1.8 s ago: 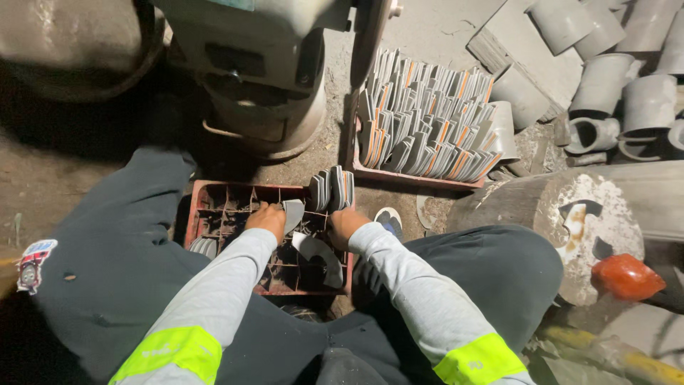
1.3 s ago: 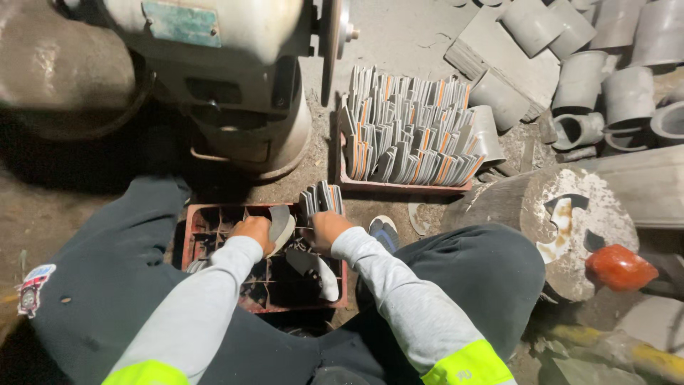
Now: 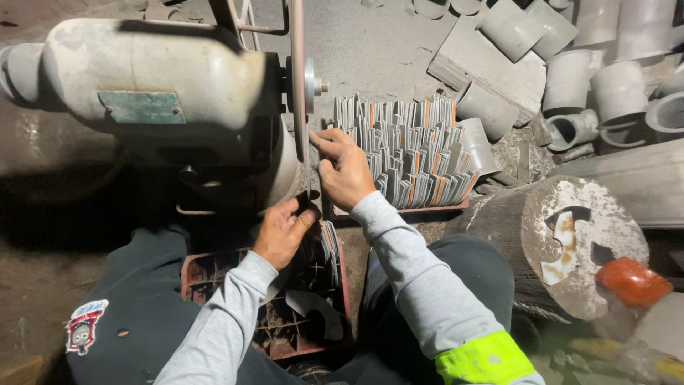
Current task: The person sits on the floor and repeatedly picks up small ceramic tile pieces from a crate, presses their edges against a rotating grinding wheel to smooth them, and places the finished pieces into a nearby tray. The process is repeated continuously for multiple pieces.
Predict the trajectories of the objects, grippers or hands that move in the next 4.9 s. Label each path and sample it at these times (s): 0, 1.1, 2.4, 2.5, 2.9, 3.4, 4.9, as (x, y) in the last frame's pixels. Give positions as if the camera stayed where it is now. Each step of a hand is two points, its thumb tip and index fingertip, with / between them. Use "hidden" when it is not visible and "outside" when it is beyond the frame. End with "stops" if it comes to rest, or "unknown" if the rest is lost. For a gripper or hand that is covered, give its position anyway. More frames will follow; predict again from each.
curved gray tile piece: (308, 171) (308, 154) (316, 182) (310, 174) (310, 164) (309, 201) (308, 163)
left hand: (315, 213)/(322, 202) (312, 181)/(317, 187) (333, 235)/(314, 191) (331, 221)/(319, 185) (325, 192)/(323, 177) (322, 251)/(288, 197) (314, 206)/(313, 180)
right hand: (328, 161)/(311, 133) (324, 151)/(313, 118) (333, 170)/(324, 151) (327, 172)/(316, 141) (328, 154)/(312, 121) (341, 207)/(321, 187) (325, 159)/(309, 126)

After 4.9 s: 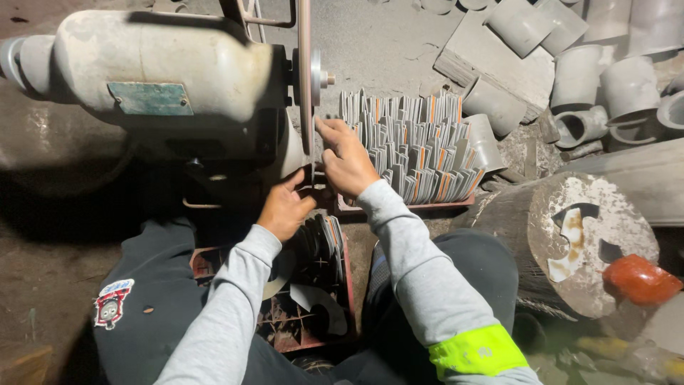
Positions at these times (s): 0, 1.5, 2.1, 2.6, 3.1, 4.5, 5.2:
curved gray tile piece: (313, 155) (314, 165) (320, 163) (313, 144) (327, 207) (308, 182) (302, 220)
left hand: (319, 198)/(318, 172) (322, 208)/(326, 190) (324, 213)/(321, 189) (318, 177)/(318, 167) (354, 249)/(339, 234) (315, 231)/(289, 185) (293, 249)/(297, 204)
right hand: (330, 151)/(315, 117) (329, 168)/(319, 132) (339, 176)/(325, 147) (327, 146)/(317, 113) (347, 219)/(340, 195) (353, 189)/(337, 170) (333, 200)/(329, 195)

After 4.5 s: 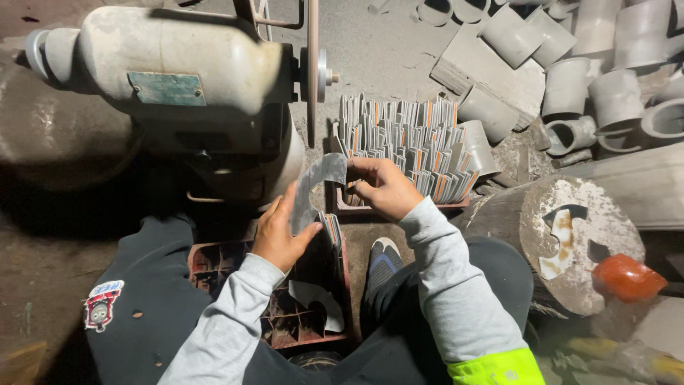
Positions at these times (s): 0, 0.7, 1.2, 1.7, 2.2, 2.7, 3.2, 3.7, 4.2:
curved gray tile piece: (312, 180) (304, 218) (324, 289) (321, 293) (309, 269) (339, 181) (332, 140) (327, 143) (339, 187)
left hand: (318, 228)/(293, 182) (295, 245)/(300, 202) (289, 250)/(278, 223) (292, 254)/(282, 230) (286, 251)/(276, 248) (333, 232)/(328, 199) (329, 185)/(328, 162) (332, 181)/(331, 159) (323, 238)/(320, 204)
right hand: (356, 187)/(341, 168) (335, 198)/(331, 193) (346, 292)/(346, 285) (338, 298)/(339, 293) (331, 273)/(331, 271) (345, 210)/(343, 196) (348, 144)/(337, 111) (346, 145)/(330, 108) (356, 198)/(336, 173)

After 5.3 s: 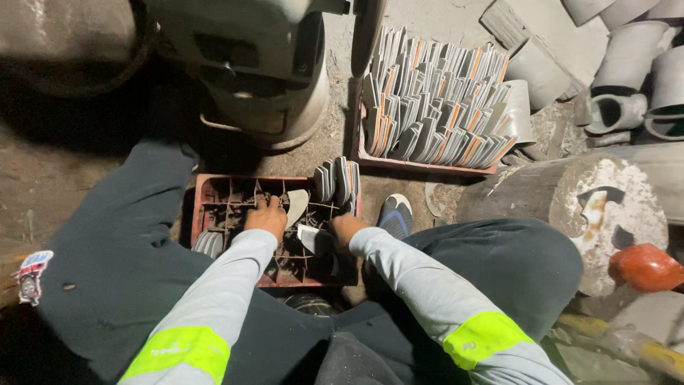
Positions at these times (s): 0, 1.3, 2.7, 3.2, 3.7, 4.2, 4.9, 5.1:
curved gray tile piece: (321, 242) (337, 242) stops
curved cream-white tile piece: (296, 206) (384, 105) (356, 89) (362, 120) (362, 88) (360, 85) (359, 88) (357, 78)
left hand: (276, 230)/(276, 218) (369, 151)/(369, 129) (360, 113)/(359, 105) (358, 169)/(350, 134) (362, 131)/(363, 115) (359, 137)/(366, 128) (358, 135)/(360, 122) (358, 111)/(363, 102)
right hand: (336, 242)/(336, 232) (385, 112)/(396, 79) (374, 83)/(364, 36) (384, 141)/(371, 101) (378, 97)/(372, 49) (368, 104)/(366, 52) (373, 105)/(369, 56) (371, 85)/(365, 37)

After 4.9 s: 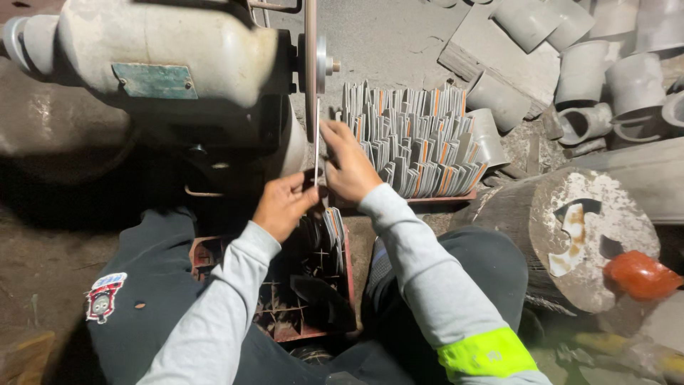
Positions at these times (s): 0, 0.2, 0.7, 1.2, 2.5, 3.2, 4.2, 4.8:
curved cream-white tile piece: (317, 148) (315, 138) (326, 184) (322, 154) (319, 152) (330, 189) (321, 147) (321, 192)
left hand: (321, 191)/(324, 177) (318, 170)/(323, 159) (317, 228)/(315, 195) (321, 208)/(326, 185) (323, 191)/(329, 177) (338, 235)/(336, 215) (336, 172)/(334, 162) (338, 240)/(309, 192)
right hand: (333, 161)/(321, 119) (330, 142)/(316, 102) (355, 201)/(327, 169) (335, 162)/(318, 125) (337, 164)/(323, 118) (345, 219)/(326, 184) (341, 142)/(325, 109) (348, 189)/(330, 166)

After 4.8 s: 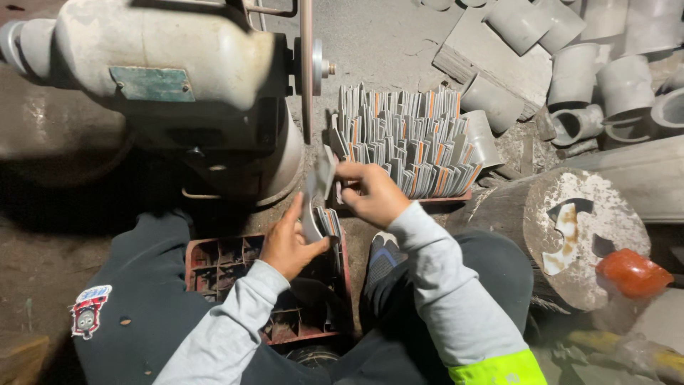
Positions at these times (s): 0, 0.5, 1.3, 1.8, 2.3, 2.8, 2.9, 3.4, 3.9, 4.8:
curved cream-white tile piece: (318, 190) (316, 155) (317, 190) (314, 160) (305, 187) (318, 173) (314, 163) (313, 171) (294, 222) (301, 236)
left hand: (335, 238)/(307, 191) (330, 188)/(330, 168) (325, 238)/(295, 185) (326, 203)/(325, 170) (306, 236)/(279, 178) (327, 229)/(322, 187) (327, 215)/(326, 179) (323, 226)/(301, 168) (288, 246)/(288, 225) (297, 239)/(295, 232)
right hand: (345, 188)/(328, 165) (330, 149)/(317, 123) (349, 194)/(335, 181) (326, 150)/(315, 119) (346, 196)/(334, 179) (334, 178)/(323, 152) (328, 167)/(315, 139) (339, 159)/(320, 141) (317, 229)/(323, 219) (320, 247)/(320, 225)

